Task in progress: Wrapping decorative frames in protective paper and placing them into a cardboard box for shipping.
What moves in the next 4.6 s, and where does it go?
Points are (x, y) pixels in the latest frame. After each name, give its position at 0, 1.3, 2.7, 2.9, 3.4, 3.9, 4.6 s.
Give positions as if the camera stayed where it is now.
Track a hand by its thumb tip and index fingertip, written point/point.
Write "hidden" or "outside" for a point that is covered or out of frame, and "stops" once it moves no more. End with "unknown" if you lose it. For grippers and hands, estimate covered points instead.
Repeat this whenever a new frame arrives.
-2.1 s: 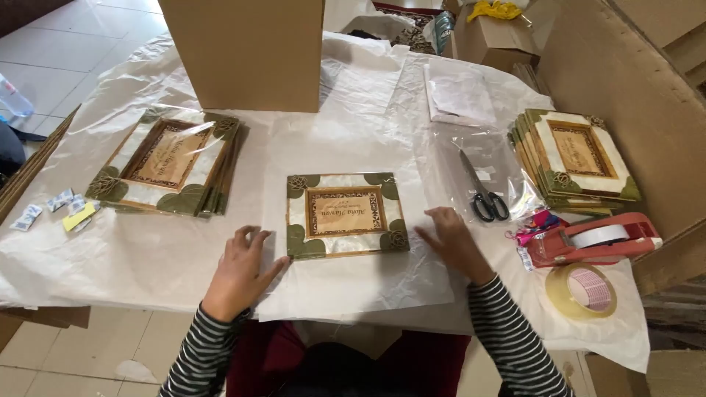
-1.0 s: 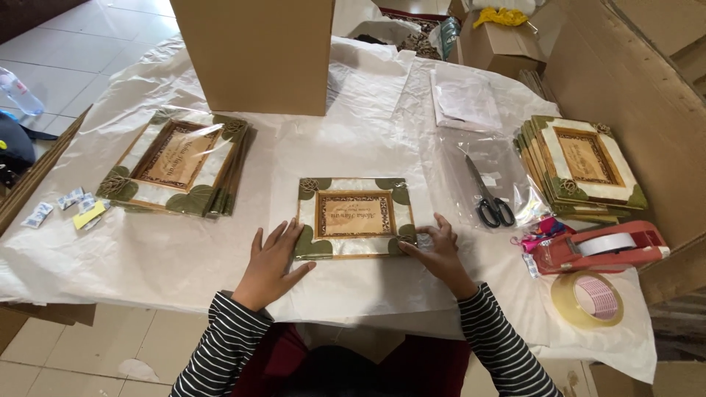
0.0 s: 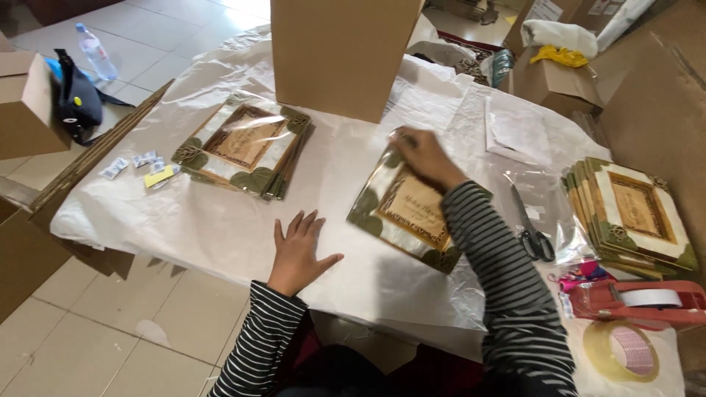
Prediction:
green and white decorative photo frame: (417, 207) (396, 217) stops
white wrapping paper sheet: (359, 237) (359, 237) (386, 169) (385, 171) (382, 174) (382, 175) (388, 177)
left hand: (343, 256)/(322, 221) (341, 253)/(338, 226) (445, 164)/(445, 156) (444, 145)/(444, 144) (432, 142)/(425, 152) (433, 142)/(426, 149) (438, 142)/(438, 136)
right hand: (387, 147)/(384, 148) (461, 257)/(470, 241) (441, 250)/(436, 233) (442, 254)/(437, 233) (440, 258)/(443, 239) (450, 312)/(446, 294) (451, 322)/(443, 312)

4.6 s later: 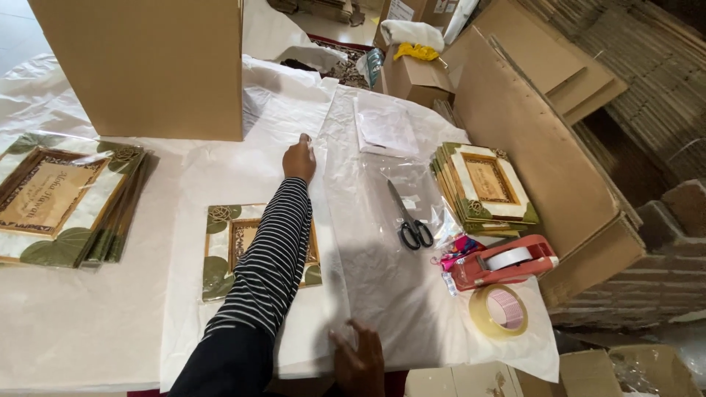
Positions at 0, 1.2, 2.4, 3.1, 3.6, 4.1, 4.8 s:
white wrapping paper sheet: (254, 198) (260, 234) (264, 243) (268, 239) (275, 234) stops
left hand: (310, 148)/(308, 142) (332, 243)/(326, 208) (208, 233)/(212, 207) (222, 186)/(214, 179) (217, 163)/(219, 161) (255, 150)/(213, 131) (266, 164)/(232, 139)
right hand: (343, 341)/(333, 332) (342, 304)/(341, 271) (309, 267)/(318, 235) stops

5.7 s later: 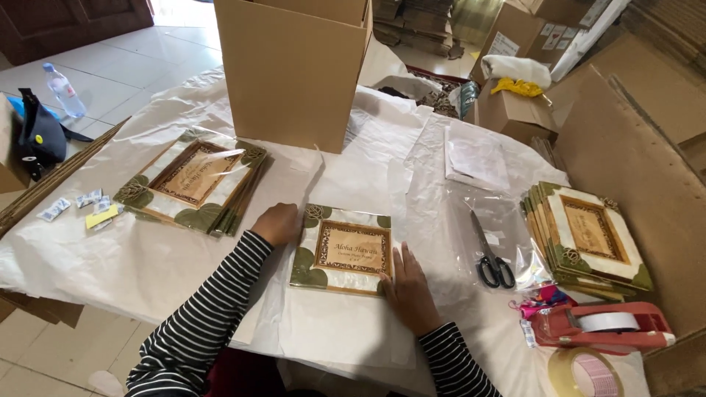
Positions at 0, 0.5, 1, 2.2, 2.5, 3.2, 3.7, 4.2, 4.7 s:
left hand: (302, 217)/(291, 226) (316, 233)/(314, 223) (304, 275)/(295, 229) (286, 248)/(281, 216) (309, 223)/(291, 202) (342, 241)/(320, 207) (351, 277)/(332, 240) (342, 317)/(331, 261) (299, 266)/(311, 263)
right hand: (381, 276)/(395, 249) (374, 282)/(393, 248) (366, 294)/(392, 247) (362, 296)/(391, 249) (362, 294)/(391, 248) (362, 295)/(392, 248) (365, 300)/(394, 256) (377, 311)/(393, 272) (419, 303)/(399, 283)

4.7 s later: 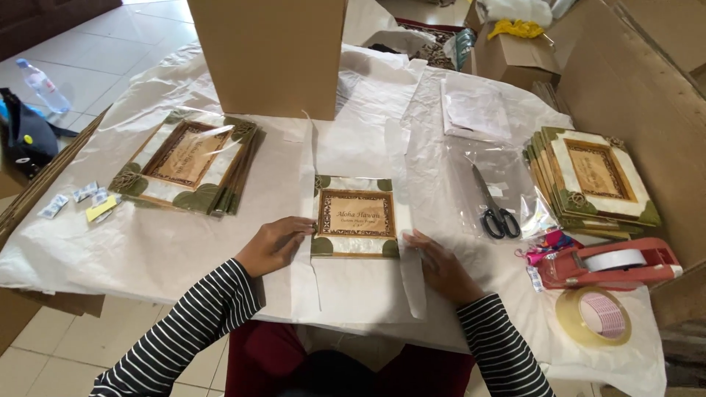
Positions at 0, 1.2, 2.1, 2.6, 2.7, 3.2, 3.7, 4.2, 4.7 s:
left hand: (302, 235)/(313, 231) (317, 238)/(322, 209) (277, 280)/(306, 262) (300, 261)/(310, 250) (300, 256)/(306, 248) (302, 227)/(301, 234) (305, 216)/(308, 220) stops
right hand: (424, 260)/(403, 242) (418, 299)/(400, 280) (412, 287)/(405, 263) (410, 286)/(403, 268) (412, 284)/(407, 272) (412, 261)/(415, 269) (421, 241)/(419, 247) (418, 238)/(418, 226) (424, 232)/(420, 224)

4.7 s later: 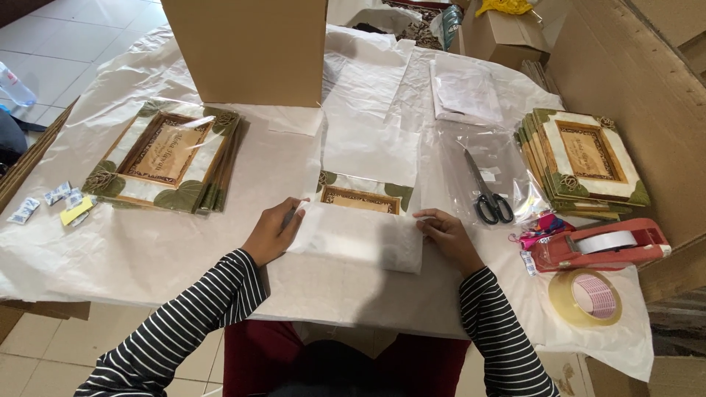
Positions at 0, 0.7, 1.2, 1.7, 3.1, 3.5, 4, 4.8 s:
left hand: (301, 213)/(304, 214) (303, 210)/(310, 198) (302, 212)/(311, 193) (307, 211)/(307, 200) (326, 241)/(324, 221) (357, 251)/(334, 223) (356, 251)/(338, 215) (378, 273)/(380, 244)
right hand: (420, 223)/(415, 215) (412, 224)/(409, 205) (411, 222)/(399, 205) (402, 227)/(406, 223) (402, 225)/(408, 226) (400, 227)/(411, 200) (398, 219)/(398, 163) (399, 165)/(417, 145)

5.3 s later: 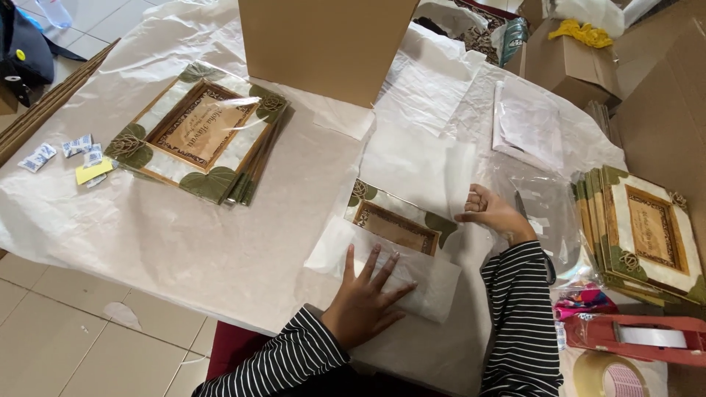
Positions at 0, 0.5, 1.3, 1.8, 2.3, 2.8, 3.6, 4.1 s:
left hand: (408, 316)/(416, 283) (407, 315)/(417, 282) (405, 312)/(417, 282) (406, 310)/(417, 282) (402, 312)/(417, 283) (405, 312)/(416, 283) (407, 313)/(417, 284) (371, 266)/(353, 190)
right hand: (456, 219)/(464, 187) (471, 193)/(479, 186) (449, 218)/(459, 198) (445, 218)/(457, 211) (454, 208)/(455, 200) (450, 227)/(460, 196) (459, 214)/(486, 198) (426, 282)/(448, 231)

